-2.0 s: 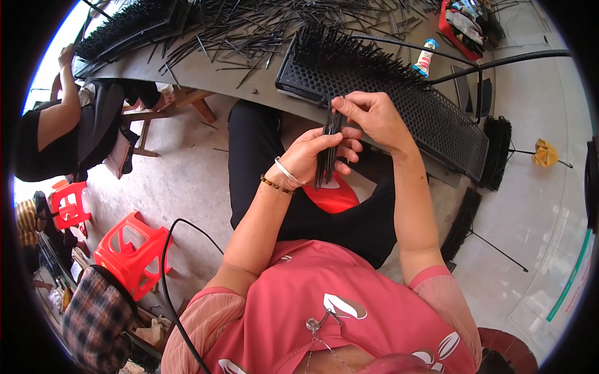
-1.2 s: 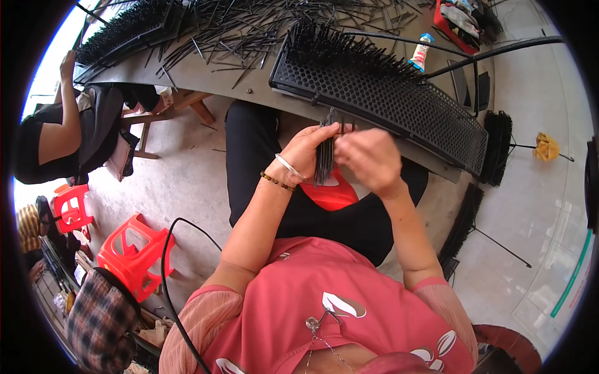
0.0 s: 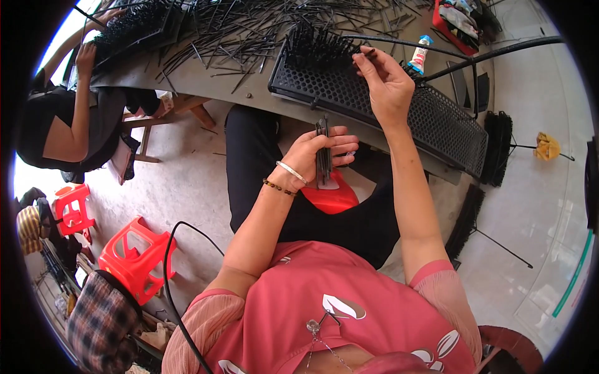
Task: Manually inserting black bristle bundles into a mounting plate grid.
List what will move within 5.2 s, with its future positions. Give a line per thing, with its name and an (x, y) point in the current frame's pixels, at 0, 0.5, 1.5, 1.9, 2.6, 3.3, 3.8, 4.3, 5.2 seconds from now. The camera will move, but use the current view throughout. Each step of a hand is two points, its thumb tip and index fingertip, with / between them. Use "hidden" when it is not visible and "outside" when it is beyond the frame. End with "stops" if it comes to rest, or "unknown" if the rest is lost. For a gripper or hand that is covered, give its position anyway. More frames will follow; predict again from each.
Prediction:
small bunch of black bristle sticks: (362, 56) (348, 52) (336, 56) (338, 57) hidden hidden hidden hidden hidden
right hand: (360, 60)/(362, 49) (344, 56)/(347, 46) (335, 62)/(337, 47) (341, 65)/(341, 50) (348, 70)/(338, 49) (345, 118)/(339, 121) (347, 123)/(342, 127) (375, 127)/(374, 119) (373, 104)/(367, 99)

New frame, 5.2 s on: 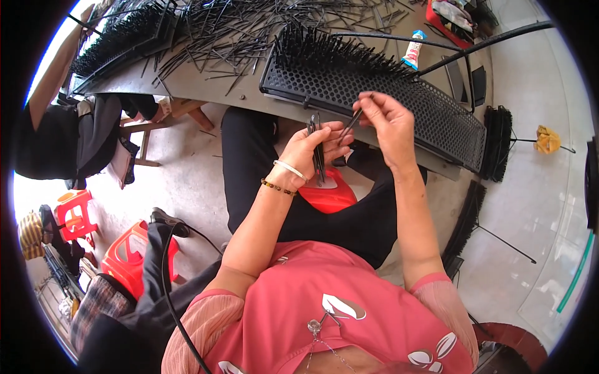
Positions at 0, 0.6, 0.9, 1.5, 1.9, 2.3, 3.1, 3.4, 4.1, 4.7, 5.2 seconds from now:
bundle of black bristle sticks: (317, 149) (322, 155) (322, 155) (323, 157) (322, 158) (327, 162) (333, 163) (332, 168) (333, 164) (333, 159) (338, 164)
small bunch of black bristle sticks: (353, 121) (348, 51) (343, 51) (339, 53) hidden hidden hidden hidden hidden hidden hidden
left hand: (328, 127)/(340, 124) (330, 141)/(345, 129) (331, 142)/(346, 130) (333, 140)/(348, 130) (332, 138)/(350, 131) (340, 146)/(353, 145) (350, 154)/(359, 153) (344, 158)/(353, 162) (337, 140)/(349, 139) (328, 138)/(346, 134) (344, 153)/(353, 145)
right hand: (366, 101)/(360, 96) (350, 55)/(350, 45) (344, 60)/(345, 45) (344, 59)/(342, 47) (345, 85)/(345, 74) (337, 134)/(333, 133) (349, 125)/(343, 126) (339, 137)/(330, 140) (361, 136)/(357, 126) (355, 188)/(357, 184) (351, 198)/(356, 189)

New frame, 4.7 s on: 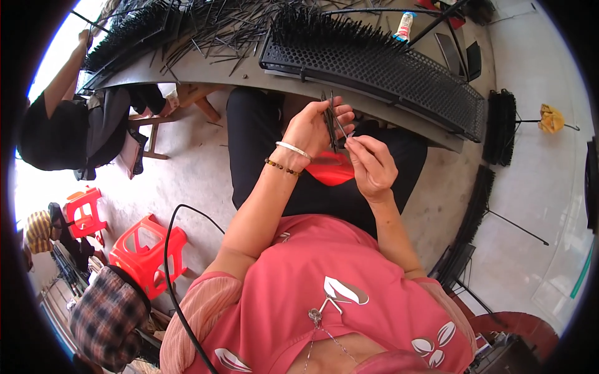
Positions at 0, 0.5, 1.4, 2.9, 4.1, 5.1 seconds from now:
bundle of black bristle sticks: (330, 123) (335, 128) (321, 127) (317, 121) (307, 121) (318, 120)
small bunch of black bristle sticks: (342, 130) (345, 125) (365, 29) (322, 33) hidden hidden
small bunch of black bristle sticks: hidden hidden hidden hidden (344, 83) (355, 64)
left hand: (324, 103)/(342, 100) (340, 116)/(349, 109) (327, 117)/(333, 112) (320, 106)/(331, 100) (311, 103)/(321, 99) (325, 104)/(333, 101)
right hand: (352, 146)/(353, 140) (350, 159)/(354, 148) (364, 29)/(370, 21) (326, 35)/(324, 29) (360, 74)/(360, 73) (359, 54)/(357, 47)

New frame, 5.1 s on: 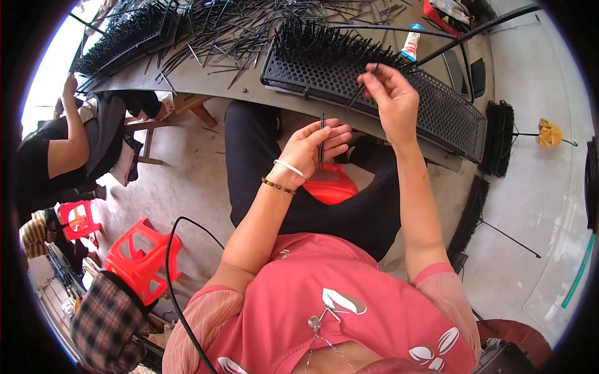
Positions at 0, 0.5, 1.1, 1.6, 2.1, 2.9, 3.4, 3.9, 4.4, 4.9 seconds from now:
bundle of black bristle sticks: (321, 143) (324, 145) (326, 148) (326, 149) (327, 149) (321, 142) (323, 143) (319, 143) (372, 56) (355, 47)
small bunch of black bristle sticks: (363, 87) (358, 46) (355, 48) (345, 52) (349, 51) hidden hidden hidden hidden hidden
left hand: (329, 127)/(337, 122) (332, 131)/(343, 126) (335, 131)/(346, 127) (335, 130)/(346, 127) (336, 132)/(347, 128) (325, 123)/(340, 118) (325, 125)/(338, 121) (316, 123)/(329, 115) (318, 123)/(328, 119) (317, 124)/(323, 117)
right hand: (369, 76)/(367, 68) (358, 50)/(360, 42) (354, 52)/(359, 41) (351, 55)/(352, 47) (351, 54)/(351, 46) (347, 90)/(345, 83) (361, 111)/(354, 106) (332, 167)/(324, 156) (373, 59)/(373, 53) (351, 50)/(354, 44)

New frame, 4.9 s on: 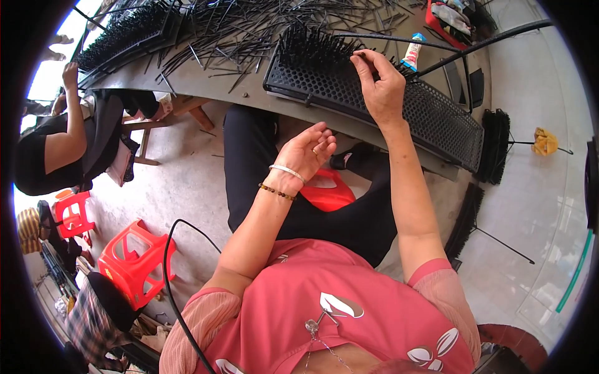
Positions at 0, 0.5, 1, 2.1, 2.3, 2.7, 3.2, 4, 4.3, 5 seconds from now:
bundle of black bristle sticks: (358, 56) (352, 58) (345, 60) hidden hidden hidden hidden hidden hidden hidden
clump of loose black bristle sticks: hidden hidden hidden hidden hidden hidden outside (218, 0) (219, 4) (237, 17)
left hand: (317, 132)/(323, 125) (316, 132)/(320, 126) (316, 132)/(320, 126) (299, 117)/(301, 109) (300, 119)/(302, 112) (297, 118)/(301, 111) (235, 72)/(228, 61) (228, 25)/outside (227, 18)/(220, 2) (256, 31)/(244, 14)
right hand: (354, 60)/(357, 53) (348, 63)/(351, 48) (344, 66)/(345, 53) (349, 68)/(351, 58) (353, 70)/(353, 59) (363, 71)/(364, 61) (351, 183)/(350, 176) (341, 182)/(341, 179) (335, 185)/(336, 184) unknown

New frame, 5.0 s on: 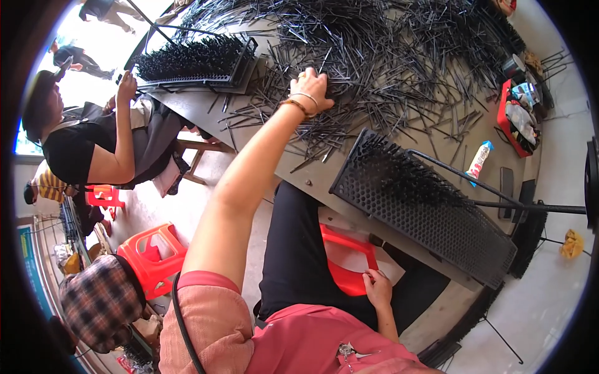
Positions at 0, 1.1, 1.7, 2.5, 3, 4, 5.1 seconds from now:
clump of loose black bristle sticks: (314, 88) (309, 96) (313, 81) (319, 79) (318, 79) (299, 86) (306, 94)
left hand: (330, 102)/(321, 77) (327, 123)/(305, 70) (335, 74)/(312, 69) (338, 76)/(317, 73) (327, 87)/(321, 79) (306, 88)/(301, 55) (317, 115)/(311, 64)

